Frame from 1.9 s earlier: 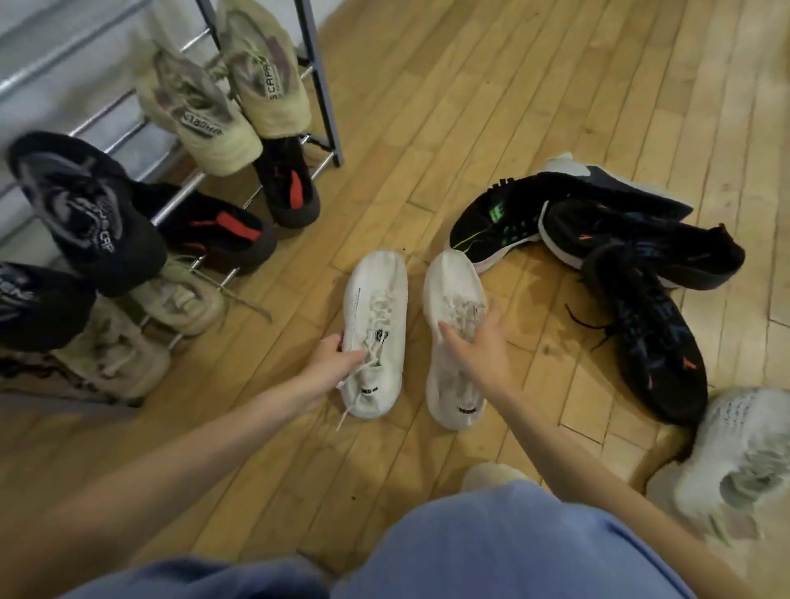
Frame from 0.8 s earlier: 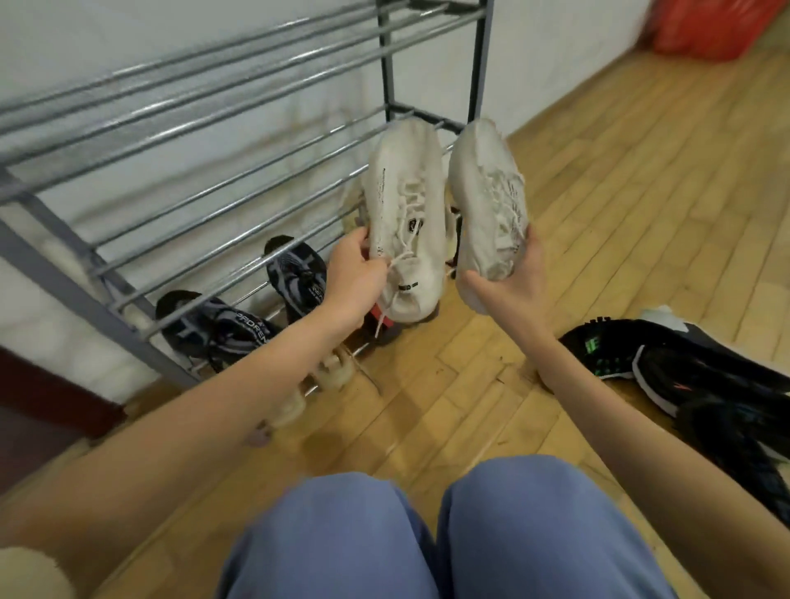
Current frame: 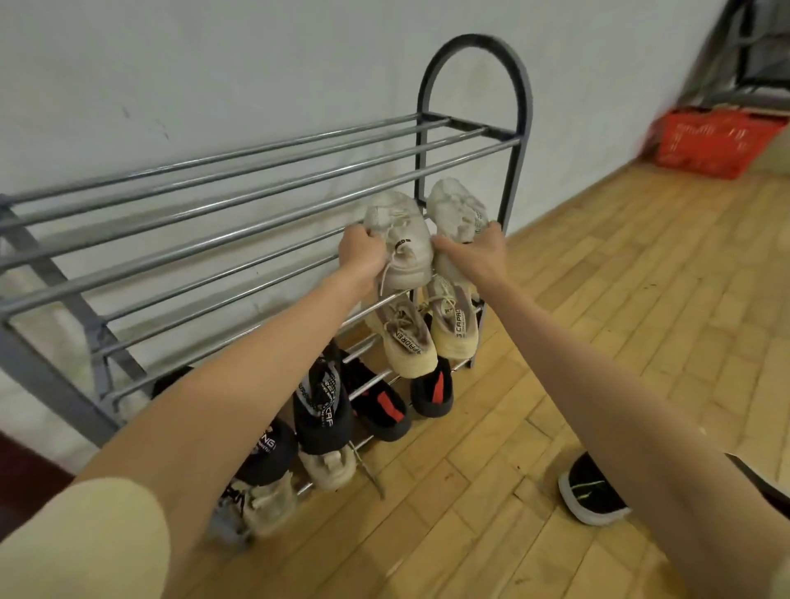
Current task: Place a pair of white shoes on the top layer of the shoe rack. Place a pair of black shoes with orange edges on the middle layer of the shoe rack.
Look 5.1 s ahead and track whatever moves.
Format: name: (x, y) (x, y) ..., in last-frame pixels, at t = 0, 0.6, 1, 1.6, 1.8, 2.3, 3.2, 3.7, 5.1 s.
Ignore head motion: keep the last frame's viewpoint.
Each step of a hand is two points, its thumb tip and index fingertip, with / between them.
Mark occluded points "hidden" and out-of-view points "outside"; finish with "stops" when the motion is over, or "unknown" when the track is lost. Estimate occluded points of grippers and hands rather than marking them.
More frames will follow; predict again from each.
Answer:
white sneaker with black label: (458, 220) (456, 249) stops
black shoe with orange marks: outside outside outside outside outside outside (782, 597) (712, 526) (152, 366)
black shoe with orange marks: outside outside outside outside outside outside outside (715, 571) (314, 339)
left hand: (372, 231)/(377, 240) (433, 303)/(435, 284) (520, 416)/(520, 407) (598, 513)/(598, 504) (639, 534)/(636, 525) (680, 579)/(647, 539) (613, 545)/(607, 538) (566, 515)/(561, 497) (202, 417)/(193, 409)
right hand: (436, 238)/(465, 238) (507, 353)/(522, 337) (616, 527)/(630, 506) outside outside outside/(718, 584) outside (674, 576)/(689, 594) (303, 381)/(342, 335)

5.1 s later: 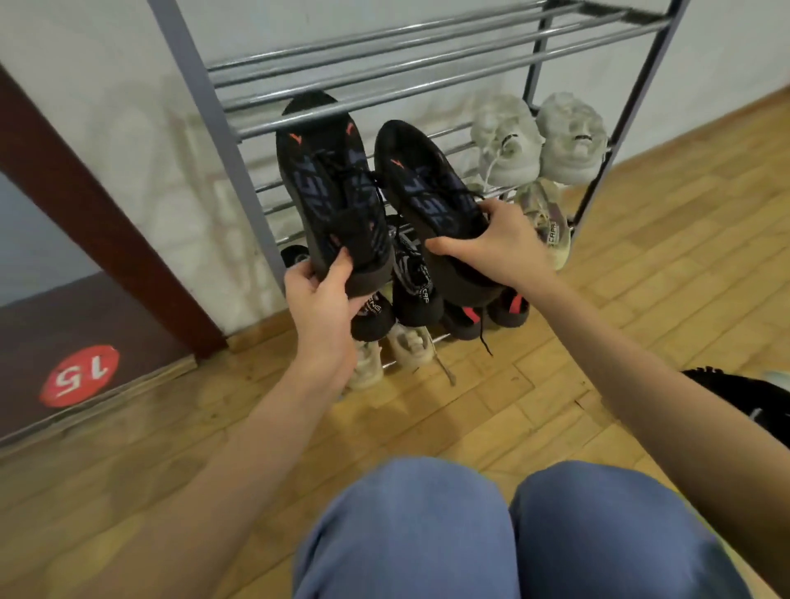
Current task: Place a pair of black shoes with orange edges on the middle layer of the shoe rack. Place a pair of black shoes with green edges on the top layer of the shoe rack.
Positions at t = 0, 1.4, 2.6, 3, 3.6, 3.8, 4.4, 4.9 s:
black shoe with orange marks: (333, 191) (337, 215) stops
black shoe with orange marks: (434, 210) (390, 191) stops
black shoe with green stripes: hidden hidden outside outside (671, 399) (636, 382) (572, 358) (577, 331)
black shoe with green stripes: (741, 395) (741, 395) (741, 395) (741, 395) (741, 395) (741, 395) (713, 397) (709, 409)
left hand: (353, 250)/(337, 252) (345, 283)/(331, 279) (648, 387)/(651, 382) (660, 420)/(665, 406) (648, 449)/(610, 400) (584, 421)/(585, 396) (545, 395)/(546, 382) (542, 369)/(550, 357)
right hand: (425, 241)/(455, 213) (436, 221)/(450, 187) (761, 476)/outside (776, 484)/outside (685, 366)/(684, 395) (657, 352)/(660, 373) (639, 372)/(722, 430) (698, 394)/(699, 423)

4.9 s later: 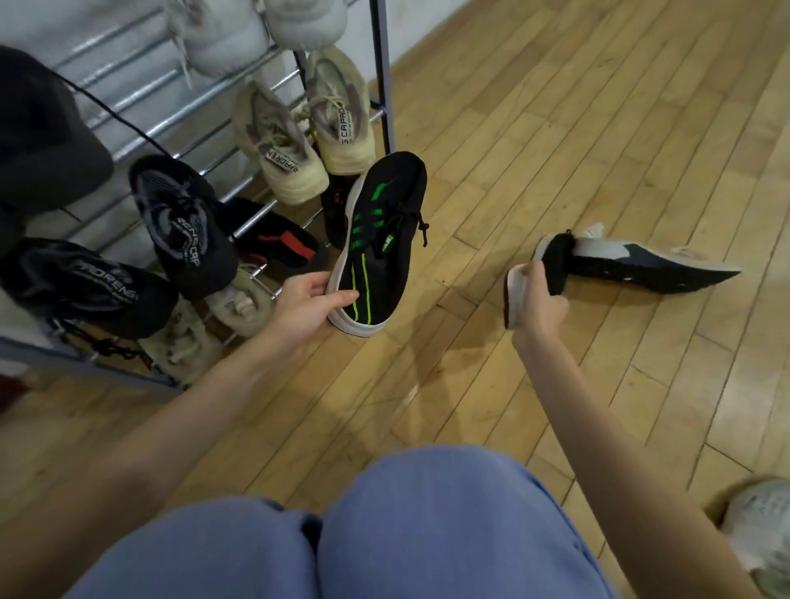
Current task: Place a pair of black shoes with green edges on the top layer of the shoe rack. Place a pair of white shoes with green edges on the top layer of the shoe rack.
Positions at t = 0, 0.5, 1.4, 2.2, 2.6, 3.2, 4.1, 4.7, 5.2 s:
black shoe with green stripes: (379, 242) (290, 72) outside outside outside outside stops
black shoe with green stripes: (541, 274) (449, 126) outside outside outside outside stops
white shoe with green trim: (648, 264) (648, 264) (648, 264) (648, 264) (648, 264) (648, 264) (648, 264) (660, 308) (630, 343)
white shoe with green trim: (759, 534) (759, 534) (759, 534) (759, 534) (759, 534) (759, 534) (759, 534) outside (725, 428)
left hand: (357, 296)/(361, 281) (243, 206)/(239, 160) outside outside outside (33, 215)/outside (567, 294)/(548, 273) (586, 294)/(576, 285) (548, 359)/(533, 358)
right hand: (524, 265)/(538, 289) (422, 178)/(431, 170) outside outside outside (157, 108)/(165, 61) (675, 391)/(718, 378) (687, 535)/(757, 542) (665, 391)/(689, 389)

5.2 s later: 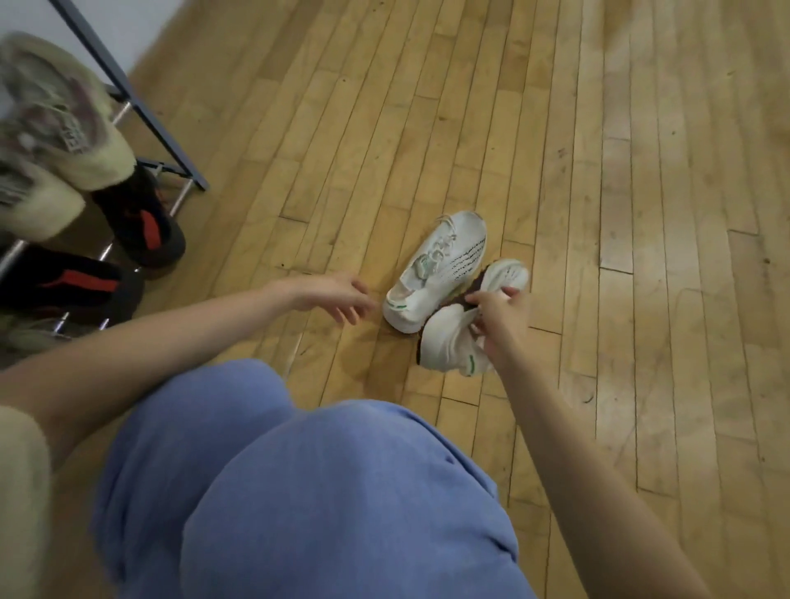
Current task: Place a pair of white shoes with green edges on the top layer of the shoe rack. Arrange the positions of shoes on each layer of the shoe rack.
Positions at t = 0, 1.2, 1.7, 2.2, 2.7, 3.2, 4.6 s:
white shoe with green trim: (436, 269) (430, 261) (183, 116) outside outside hidden hidden
white shoe with green trim: (469, 321) (191, 288) outside outside hidden outside outside
left hand: (380, 307)/(372, 310) (164, 343)/(176, 340) outside outside unknown
right hand: (469, 300)/(488, 290) (377, 288)/(439, 290) (171, 197)/(224, 138) outside outside unknown

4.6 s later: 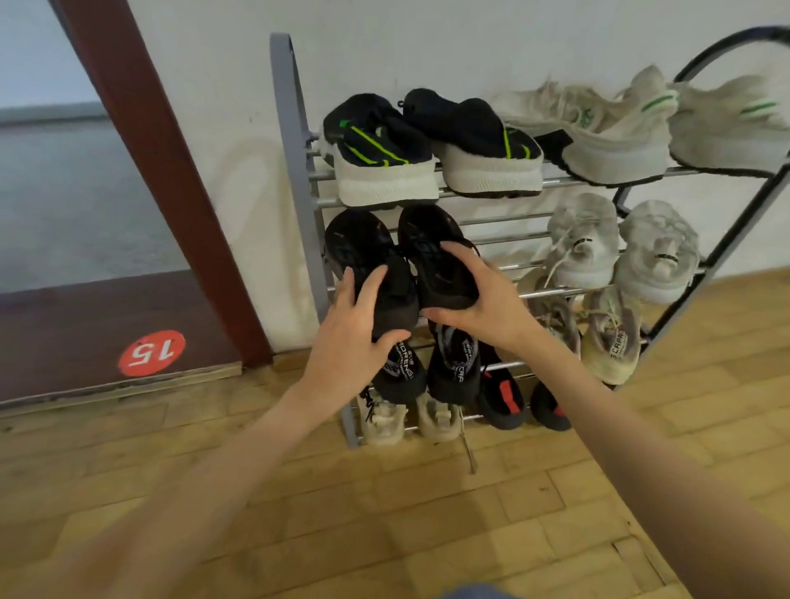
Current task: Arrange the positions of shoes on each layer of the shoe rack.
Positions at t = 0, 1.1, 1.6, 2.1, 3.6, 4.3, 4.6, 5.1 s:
black and grey lettered shoe: (399, 368) (399, 368) (385, 355) (378, 353) (383, 342) stops
black and grey lettered shoe: (454, 362) (455, 353) (449, 344) (427, 341) (431, 332) stops
beige laced sneaker: (441, 416) (441, 416) (441, 416) (441, 416) (428, 403) stops
black shoe with red heel stripe: (501, 395) (501, 395) (501, 395) (501, 395) (501, 395) (496, 386) (491, 375) (488, 374)
black shoe with red heel stripe: (551, 408) (551, 408) (551, 408) (551, 408) (551, 408) (560, 394) (558, 392) (567, 396)
left hand: (409, 329)/(389, 265) (407, 416)/(386, 374) (417, 390)/(395, 364) (397, 394)/(384, 365) (366, 455)/(376, 424) (505, 424)/(499, 377) (518, 417)/(501, 384) (514, 420)/(495, 391)
right hand: (422, 313)/(439, 248) (453, 400)/(464, 363) (437, 395)/(449, 347) (423, 383)/(441, 351) (420, 442)/(421, 411) (550, 413)/(580, 392) (543, 410)/(551, 391) (584, 432)/(576, 407)

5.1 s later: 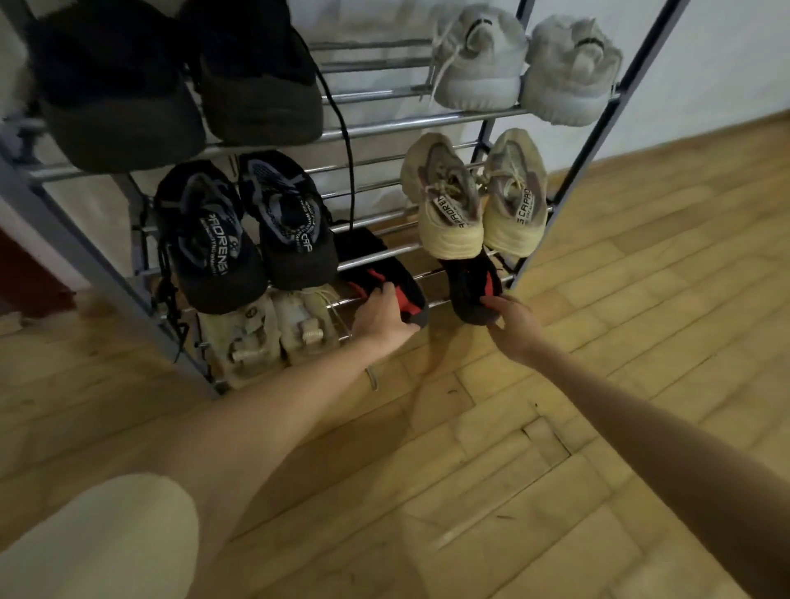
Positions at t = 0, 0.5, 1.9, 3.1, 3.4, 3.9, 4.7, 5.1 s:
white sneaker with black label: (479, 58) (479, 58) (479, 58) (479, 58) (479, 58) (479, 58) (502, 41) (500, 38)
white sneaker with black label: (570, 69) (570, 69) (570, 69) (570, 69) (570, 69) (570, 69) (580, 55) (576, 55)
black shoe with red heel stripe: (383, 274) (390, 278) (452, 282) (434, 283) stops
black shoe with red heel stripe: (474, 287) (482, 286) (517, 264) stops
cream sneaker with lettered tongue: (443, 198) (443, 198) (443, 198) (466, 191) (470, 185) (478, 180) (531, 154) (531, 154)
cream sneaker with lettered tongue: (516, 193) (516, 193) (516, 193) (531, 178) (535, 177) (541, 170) (685, 93) (685, 93)
left hand: (417, 323)/(393, 294) (421, 327)/(390, 303) (482, 300)/(456, 294) (495, 247)/(480, 201) (503, 235)/(487, 192) (503, 242)/(478, 176) (498, 109)/(484, 17) (501, 105)/(480, 50)
right hand: (494, 322)/(484, 298) (472, 334)/(499, 302) (498, 295)/(521, 269) (533, 217)/(523, 189) (537, 209)/(526, 188) (545, 220)/(531, 183) (561, 95)/(587, 12) (556, 114)/(587, 48)

